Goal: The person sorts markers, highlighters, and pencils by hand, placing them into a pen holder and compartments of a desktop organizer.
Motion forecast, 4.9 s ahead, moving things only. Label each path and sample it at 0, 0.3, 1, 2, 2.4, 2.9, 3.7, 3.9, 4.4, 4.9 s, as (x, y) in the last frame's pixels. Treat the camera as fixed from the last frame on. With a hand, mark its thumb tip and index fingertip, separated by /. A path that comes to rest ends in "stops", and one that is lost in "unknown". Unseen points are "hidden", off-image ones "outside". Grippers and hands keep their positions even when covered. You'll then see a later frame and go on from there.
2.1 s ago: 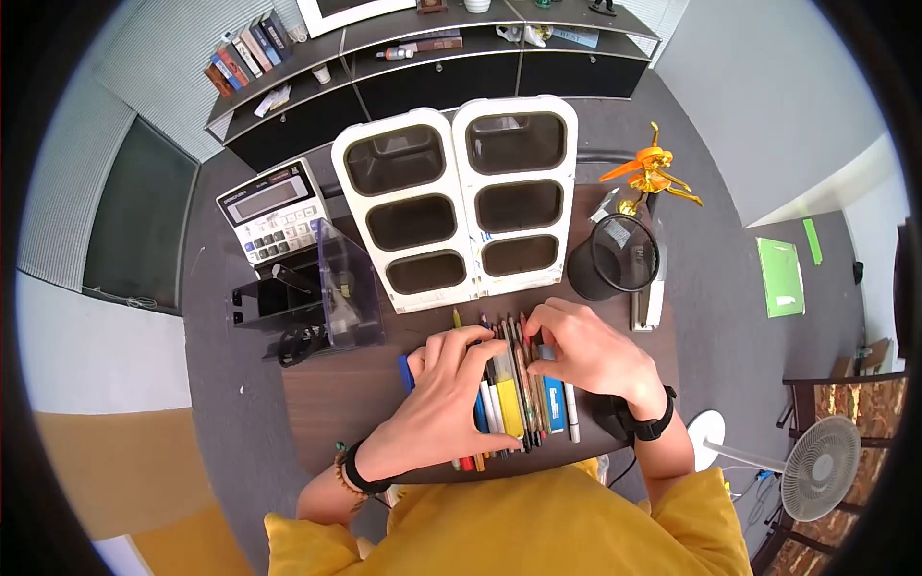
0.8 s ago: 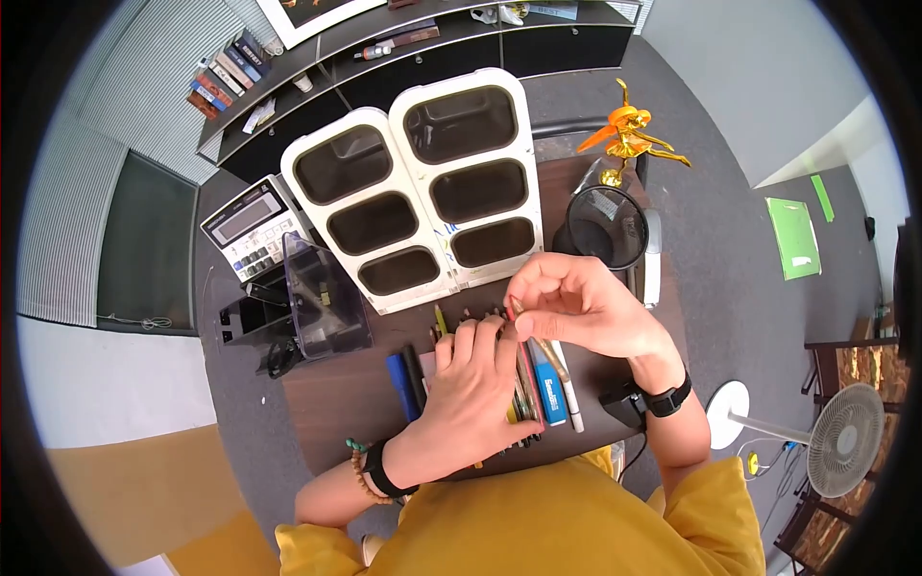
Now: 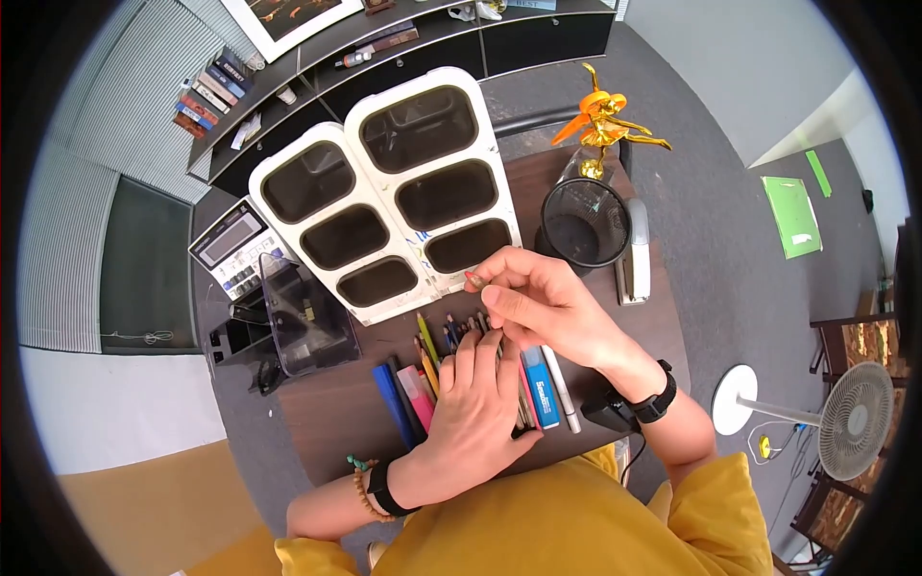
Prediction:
bunch of brown wooden pencils: (480, 282) (476, 286) (475, 289) (480, 312) (470, 317) (470, 325) (511, 322) (516, 323) stops
left hand: (533, 428)/(511, 339) (531, 426)/(511, 340) (530, 422)/(514, 337) (503, 388)/(440, 272) (430, 355)/(415, 270) (393, 336)/(407, 298) (437, 343)/(437, 318) (441, 345)/(437, 319) (441, 352)/(434, 317) (443, 354)/(434, 317)
right hand: (485, 294)/(471, 289) (482, 298)/(466, 294) (481, 300)/(465, 296) (472, 339)/(455, 315) (468, 331)/(450, 320) (473, 330)/(457, 324) (466, 341)/(460, 335) stops

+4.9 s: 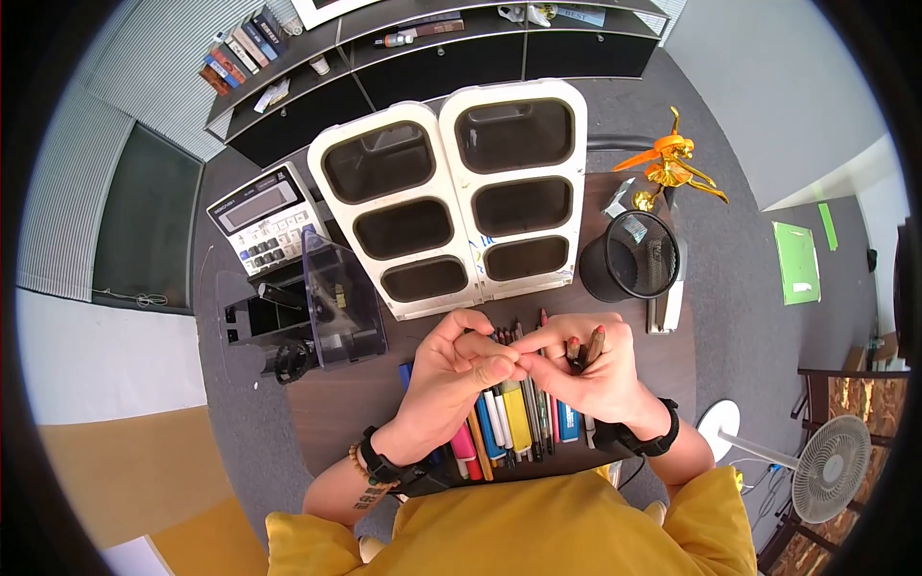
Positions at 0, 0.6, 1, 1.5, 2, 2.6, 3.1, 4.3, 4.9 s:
bunch of brown wooden pencils: (585, 350) (587, 350) (580, 361) (558, 329) (538, 349) (537, 350) (549, 363) (527, 362) (522, 360)
left hand: (496, 364)/(487, 325) (507, 366)/(487, 333) (508, 366)/(486, 335) (412, 301)/(417, 374) (428, 312)/(415, 359) (441, 312)/(422, 360) (469, 335)/(443, 350) (518, 373)/(515, 344) (513, 371)/(519, 347)
right hand: (522, 358)/(515, 350) (529, 361)/(519, 352) (531, 353)/(530, 350) (531, 334)/(537, 332) (548, 400)/(540, 342) (548, 398)/(544, 345) (530, 404)/(522, 356) (517, 388)/(491, 319) (511, 380)/(493, 316)

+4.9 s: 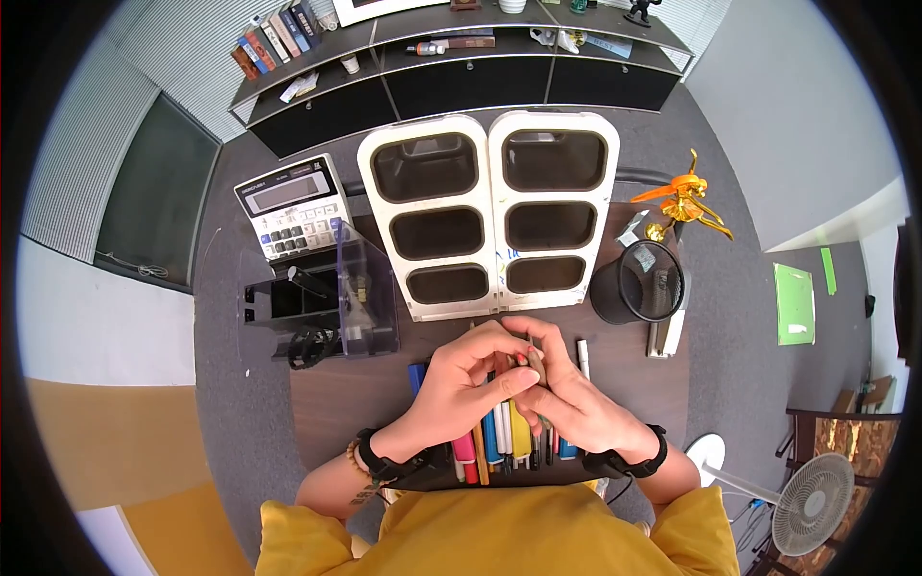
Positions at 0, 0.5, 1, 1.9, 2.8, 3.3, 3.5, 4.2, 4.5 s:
bunch of brown wooden pencils: (534, 367) (514, 351) (516, 348) (516, 344) (514, 344) (508, 348) (509, 348) (503, 340) (503, 339)
left hand: (526, 376)/(533, 355) (498, 340)/(501, 318) (515, 350)/(518, 340) (510, 352)/(512, 338) (511, 356)/(512, 349) (512, 355)/(519, 341) (512, 355)/(519, 342) (499, 348)/(504, 325) (504, 350)/(506, 321)
right hand: (523, 385)/(510, 325) (519, 373)/(497, 351) (530, 355)/(499, 366) (523, 360)/(497, 371) (517, 366)/(497, 374) (516, 370)/(492, 377) (513, 371)/(490, 374) (510, 373)/(505, 360) (508, 377)/(508, 372)

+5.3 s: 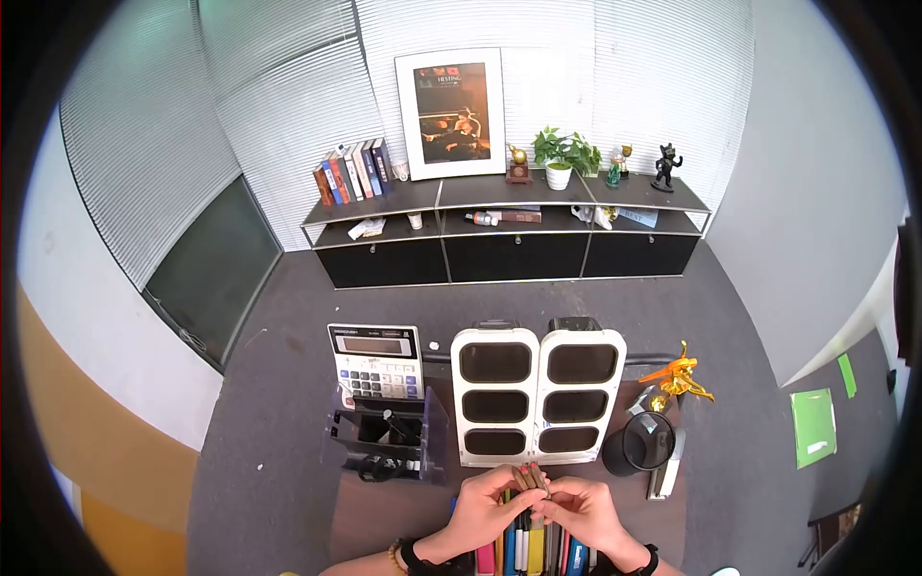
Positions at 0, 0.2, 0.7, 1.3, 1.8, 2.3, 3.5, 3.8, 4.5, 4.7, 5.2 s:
left hand: (535, 495)/(540, 480) (538, 496)/(542, 482) (538, 496)/(541, 486) (542, 496)/(541, 485) (545, 497)/(542, 485) (542, 493)/(539, 482) (501, 465)/(499, 492) (493, 467)/(478, 509) (541, 494)/(526, 478) (540, 494)/(531, 486) (536, 488)/(544, 479)

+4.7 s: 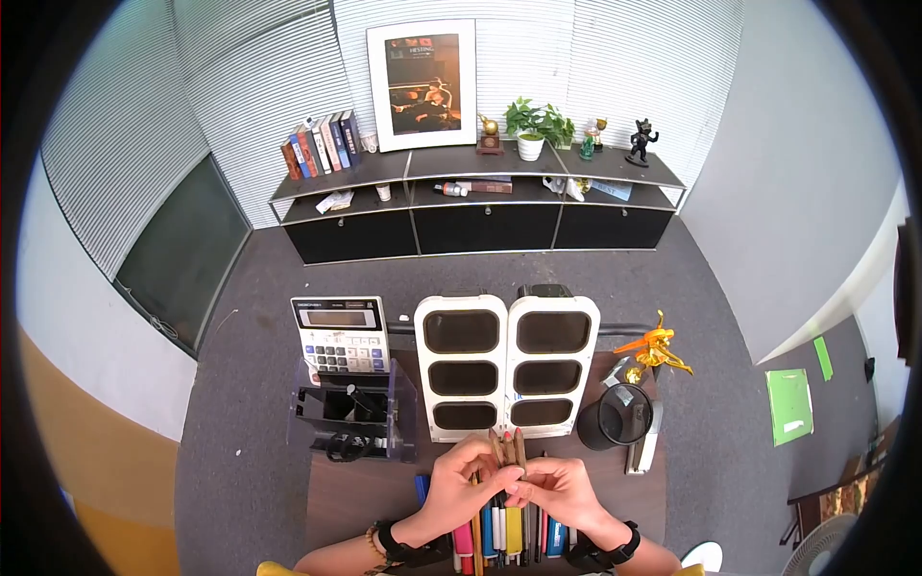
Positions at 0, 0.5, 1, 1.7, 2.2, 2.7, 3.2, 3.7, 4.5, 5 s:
bunch of brown wooden pencils: (510, 454) (511, 455) (521, 465) (525, 473) (576, 494) (564, 493) (565, 488) (540, 459) (517, 452) (598, 378)
left hand: (515, 471)/(505, 462) (510, 464)/(518, 455) (517, 470)/(532, 457) (519, 481)/(533, 466) (508, 466)/(537, 457) (515, 473)/(539, 463) (511, 468)/(532, 455) (500, 461)/(523, 447) (500, 458)/(503, 448) (472, 443)/(475, 450)
right hand: (510, 487)/(501, 476) (515, 482)/(510, 476) (543, 460)/(537, 470) (538, 477)/(527, 457) (537, 478)/(557, 474) (536, 482)/(550, 470) (544, 470)/(550, 463) (541, 456)/(538, 449) (494, 471)/(507, 437) (567, 389)/(558, 385)

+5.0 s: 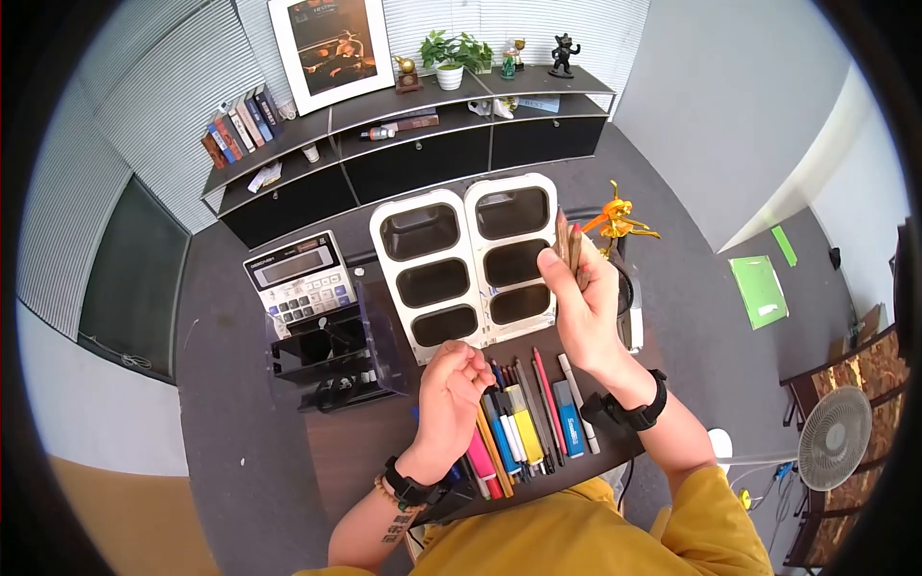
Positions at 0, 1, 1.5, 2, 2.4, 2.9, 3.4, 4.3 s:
bunch of brown wooden pencils: (569, 248) (510, 275) (505, 291) (503, 283) (504, 270) stops
left hand: (460, 348)/(465, 355) (464, 351)/(470, 361) (464, 351)/(470, 362) (464, 351)/(472, 362) (467, 343)/(476, 359) (414, 342)/(423, 404) (525, 449)/(513, 378) (525, 456)/(522, 381)
right hand: (542, 256)/(532, 256) (493, 283)/(506, 270) (495, 301)/(503, 276) (499, 293)/(498, 265) (498, 336)/(513, 336) (538, 313)/(569, 346) (528, 374)/(535, 364) (521, 373)/(534, 367)

